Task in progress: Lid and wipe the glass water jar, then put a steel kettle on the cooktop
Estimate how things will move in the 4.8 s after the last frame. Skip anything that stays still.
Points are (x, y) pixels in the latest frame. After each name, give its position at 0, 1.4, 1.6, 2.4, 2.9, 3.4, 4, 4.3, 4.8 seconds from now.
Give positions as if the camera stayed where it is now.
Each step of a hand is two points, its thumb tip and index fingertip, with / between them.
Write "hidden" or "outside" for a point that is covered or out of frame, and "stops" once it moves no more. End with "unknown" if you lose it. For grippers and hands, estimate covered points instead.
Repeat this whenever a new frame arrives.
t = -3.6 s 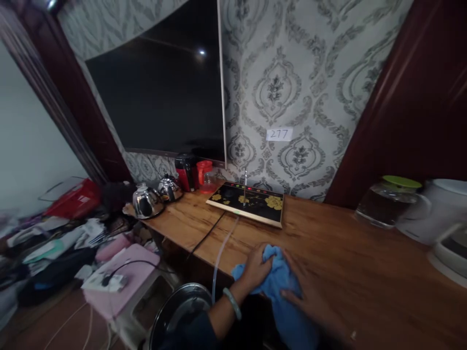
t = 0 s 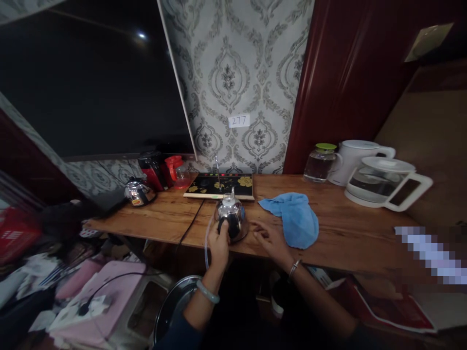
steel gooseneck kettle with hinged lid: (231, 219) (230, 216) (232, 215) (233, 213) (229, 209) (228, 210) stops
left hand: (227, 219)/(228, 230) (243, 227)/(246, 227) (244, 227)/(245, 225) (226, 228)/(219, 217) (222, 216)/(216, 205) (223, 218)/(215, 208) (202, 206)/(201, 202) (196, 190)/(198, 189) (206, 178)/(210, 176)
right hand: (254, 232)/(248, 223) (237, 209)/(232, 195) (240, 216)/(236, 201) (241, 231)/(246, 214) (242, 224)/(242, 213) (248, 211)/(244, 206) (247, 208)/(244, 205) (247, 208)/(245, 202) (246, 210)/(243, 207)

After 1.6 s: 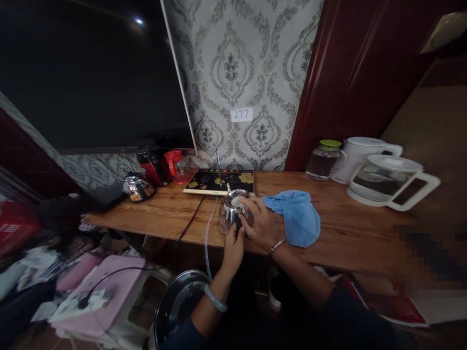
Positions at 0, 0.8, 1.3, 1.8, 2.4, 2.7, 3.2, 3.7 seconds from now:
left hand: (246, 225)/(246, 222) (226, 226)/(219, 214) (223, 214)/(217, 202) (224, 216)/(216, 205) (202, 203)/(201, 199) (196, 186)/(198, 185) (207, 174)/(210, 172) unknown
right hand: (242, 214)/(238, 199) (242, 229)/(247, 211) (243, 222)/(243, 210) (249, 209)/(245, 203) (248, 206)/(245, 202) (248, 205)/(246, 199) (247, 207)/(244, 204) (247, 206)/(244, 204)

